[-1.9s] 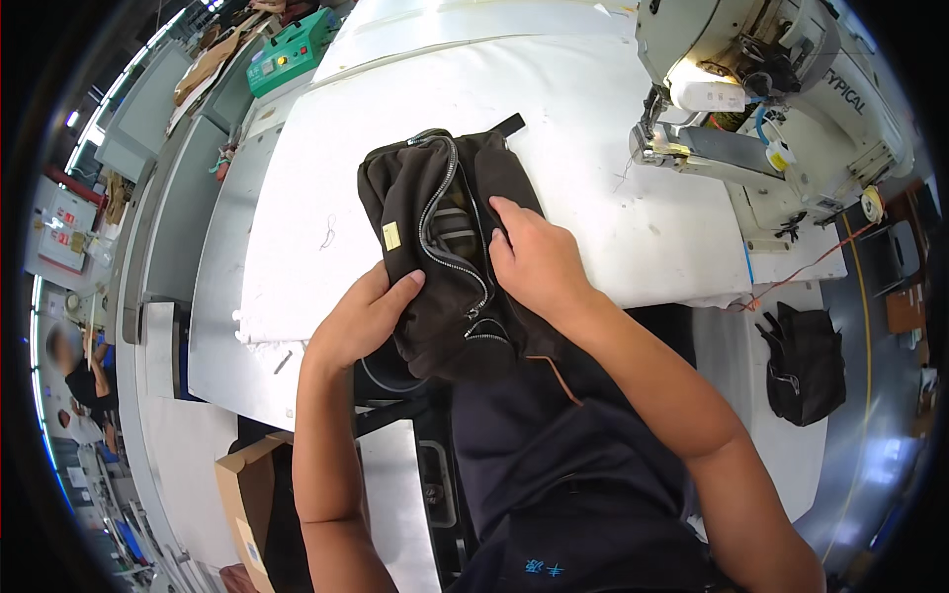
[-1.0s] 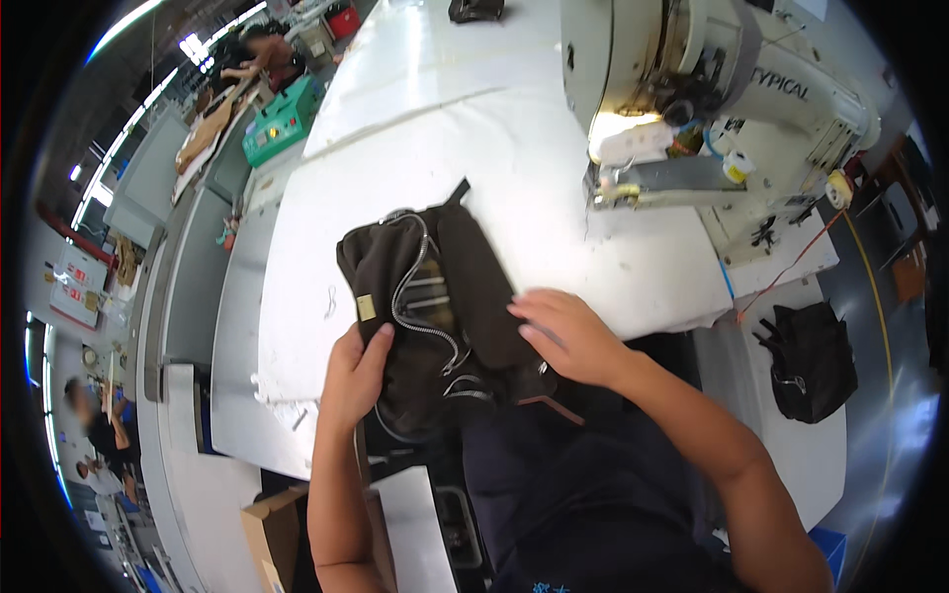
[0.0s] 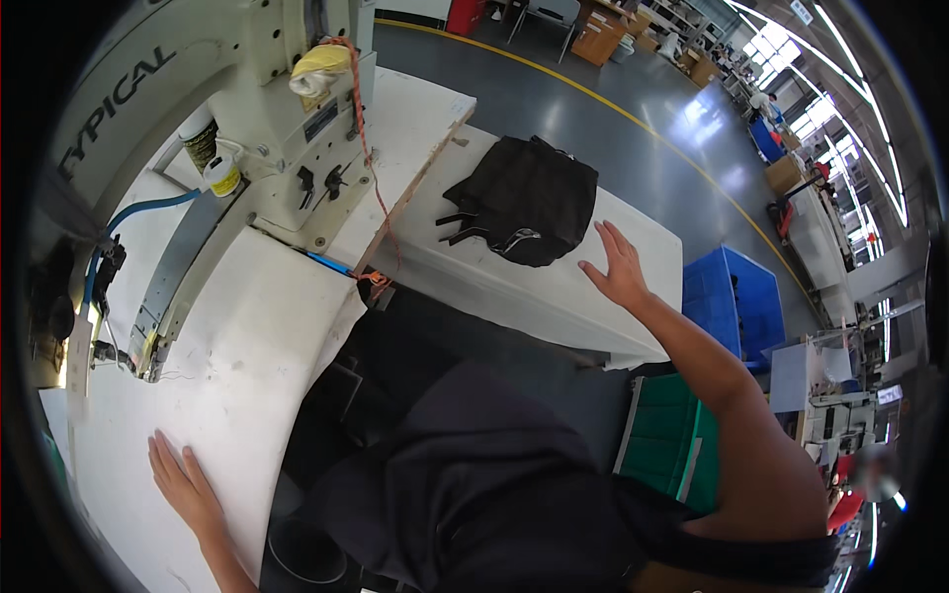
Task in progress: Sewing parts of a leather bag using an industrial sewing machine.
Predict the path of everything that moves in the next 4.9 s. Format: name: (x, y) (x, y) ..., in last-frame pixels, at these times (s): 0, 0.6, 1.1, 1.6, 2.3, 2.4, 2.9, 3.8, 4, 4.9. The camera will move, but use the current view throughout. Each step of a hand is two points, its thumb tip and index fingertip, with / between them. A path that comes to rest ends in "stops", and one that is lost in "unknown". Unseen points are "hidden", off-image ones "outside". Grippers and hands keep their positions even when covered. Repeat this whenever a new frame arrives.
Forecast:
dark brown zippered bag: (526, 200) (526, 200) (526, 200) (523, 200) (536, 285) (428, 385) (290, 521) (252, 507) (253, 495) (242, 504)
left hand: (182, 453)/(156, 435) (186, 475)/(164, 460) unknown
right hand: (581, 265)/(595, 223) (472, 237)/(470, 217) (496, 232)/(497, 202) (502, 213)/(492, 192) (705, 171)/(646, 143) (588, 223)/(518, 201) (312, 380)/(287, 365) (327, 451)/(327, 464) (346, 464)/(358, 479) (243, 427)/(256, 435)

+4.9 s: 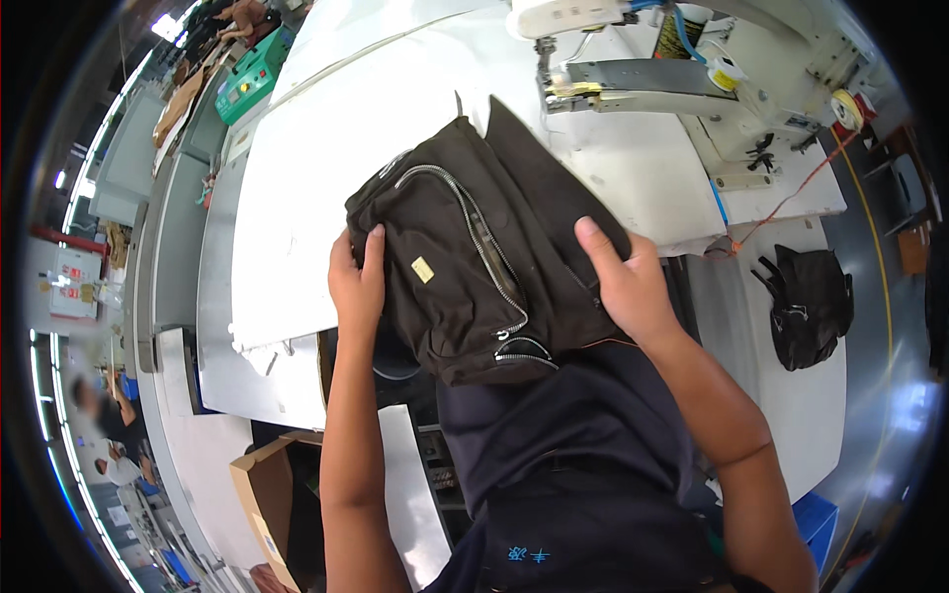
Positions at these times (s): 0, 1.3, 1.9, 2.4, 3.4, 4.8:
dark brown zippered bag: (477, 252) (414, 277) (358, 294) (366, 266) (323, 367) (296, 308)
left hand: (375, 232)/(360, 224) (415, 316)/(382, 248) (400, 485)/(304, 426) (273, 378)/(239, 344) (216, 367)/(217, 301) (232, 195)/(281, 155)
right hand: (595, 215)/(577, 230) (528, 220)/(485, 252) (414, 201)/(365, 277) (448, 362)/(433, 403) (400, 334)/(389, 297) (309, 152)/(293, 178)

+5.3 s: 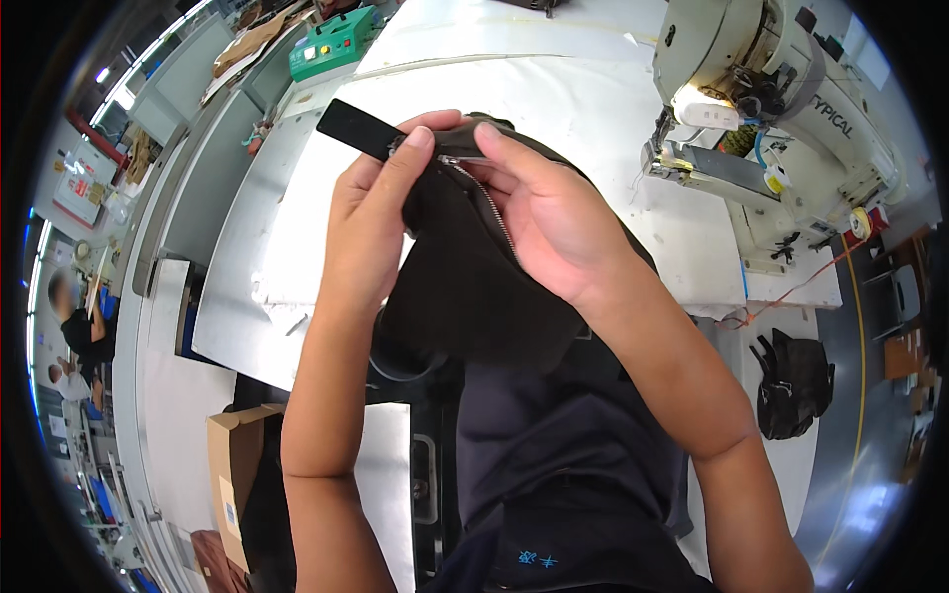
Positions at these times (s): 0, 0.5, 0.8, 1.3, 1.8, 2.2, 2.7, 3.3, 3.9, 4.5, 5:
dark brown zippered bag: (482, 252) (395, 205) (509, 211) (548, 219) (611, 179) (648, 193) (660, 190) (666, 189) (673, 210) (679, 214) (680, 217)
left hand: (421, 127)/(457, 118) (313, 65)/(333, 50) (440, 101)/(468, 100) (486, 118)/(514, 117) (561, 111)/(582, 119) (587, 112)/(608, 115) (620, 126)/(642, 130) (629, 126)/(649, 135) (636, 154)/(628, 144) (632, 155)/(624, 147) (643, 155)/(629, 142)
right hand: (493, 125)/(462, 138) (353, 64)/(346, 75) (460, 111)/(449, 115) (515, 138)/(501, 151) (593, 172)/(590, 178) (634, 174)/(634, 180) (668, 176)/(677, 178) (676, 166)/(678, 168) (671, 174)/(671, 166) (673, 162)/(676, 163) (673, 159)/(673, 159)

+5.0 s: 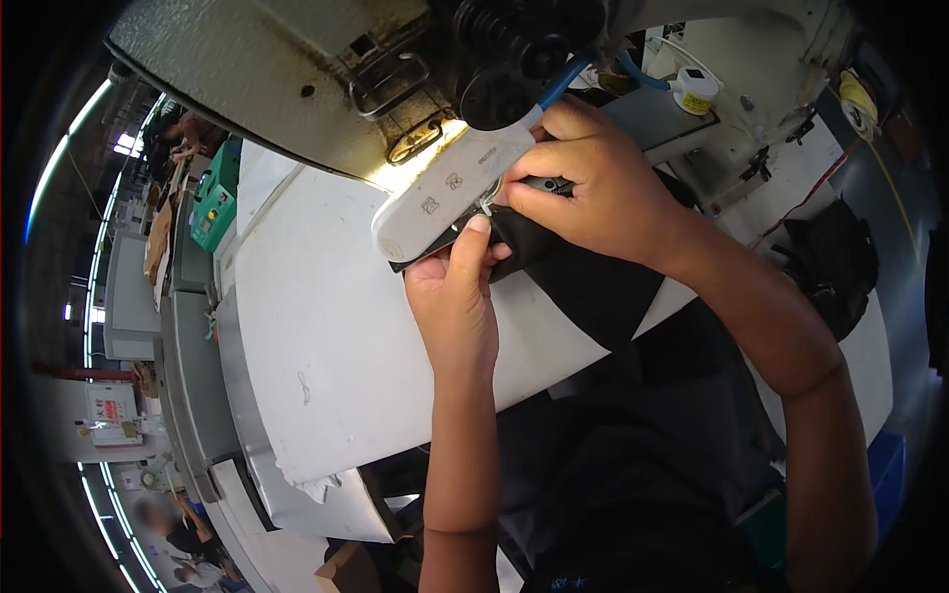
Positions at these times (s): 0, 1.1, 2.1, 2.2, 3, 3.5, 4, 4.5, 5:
left hand: (472, 213)/(458, 191) (493, 214)/(462, 198) (497, 209)/(459, 193) (496, 208)/(459, 191) (487, 214)/(450, 187) (460, 210)/(464, 209) (456, 206)/(472, 210) (451, 211)/(471, 214) (454, 210)/(485, 221)
right hand: (513, 191)/(515, 186) (514, 190)/(514, 192) (516, 188)/(510, 189) (516, 187)/(510, 188) (510, 183)/(505, 182) (507, 182)/(506, 177) (505, 176)/(506, 169) (509, 200)/(503, 178) (513, 203)/(507, 180)

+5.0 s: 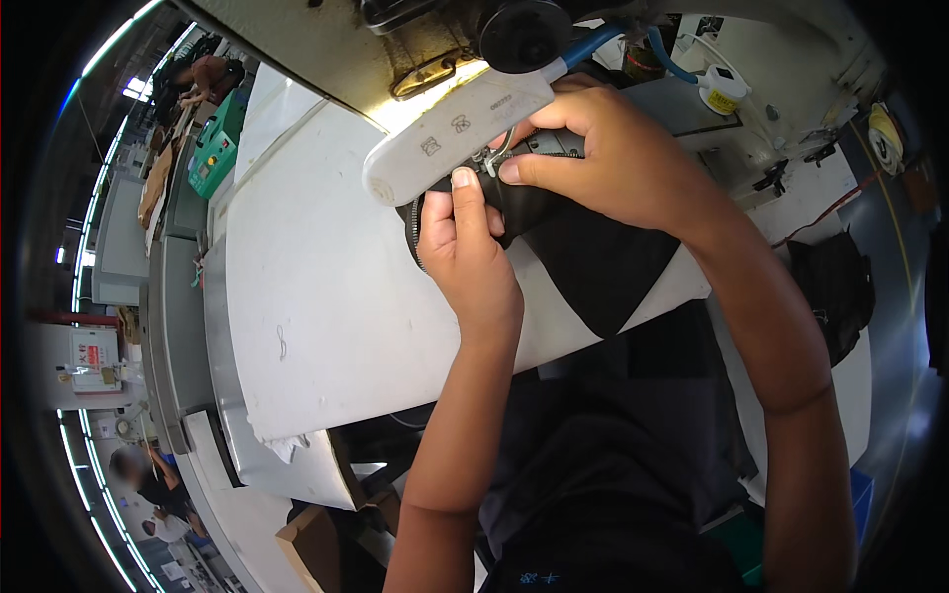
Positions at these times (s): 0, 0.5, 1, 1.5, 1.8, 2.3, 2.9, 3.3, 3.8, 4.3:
dark brown zippered bag: (564, 230) (563, 228) (563, 225) (563, 234) (562, 238) (549, 220) (548, 219) (534, 225) (528, 269) (545, 261)
left hand: (455, 170)/(486, 185) (461, 165)/(490, 179) (462, 173)/(485, 171) (464, 180)/(476, 162) (461, 182)/(478, 169) (471, 218)/(455, 185) (432, 147)/(463, 126) (434, 150)/(452, 132) (456, 139)/(473, 133) (451, 153)/(450, 134)
right hand: (518, 169)/(515, 145) (514, 164)/(509, 140) (517, 166)/(516, 142) (516, 169)/(515, 153) (520, 173)/(519, 159) (602, 215)/(597, 177) (582, 192)/(614, 140) (571, 188)/(586, 162) (572, 194)/(563, 147) (560, 120)/(551, 118)

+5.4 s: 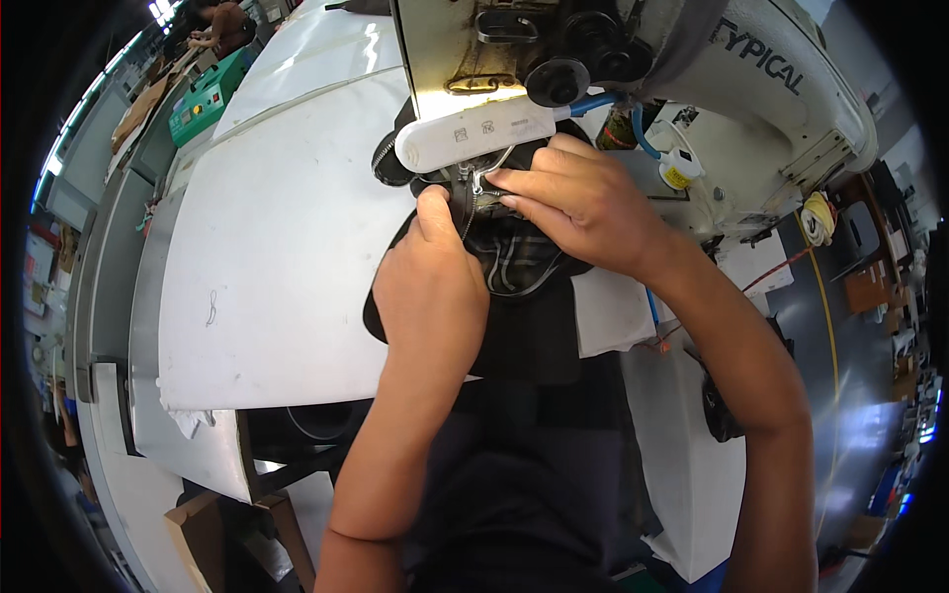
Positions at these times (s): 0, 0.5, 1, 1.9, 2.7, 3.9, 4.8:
dark brown zippered bag: (497, 274) (485, 283) (501, 274) (482, 287) (453, 277) (450, 252) (473, 242)
left hand: (455, 247)/(439, 201) (467, 257)/(448, 217) (459, 211)/(431, 176) (434, 245)/(457, 183) (419, 203)/(446, 173) (433, 208)/(439, 197) (462, 227)/(469, 201)
right hand: (512, 205)/(499, 182) (509, 209)/(501, 195) (491, 226)/(500, 205) (462, 236)/(462, 222) (463, 234)/(472, 241) (453, 210)/(464, 252) (454, 233)/(460, 250)

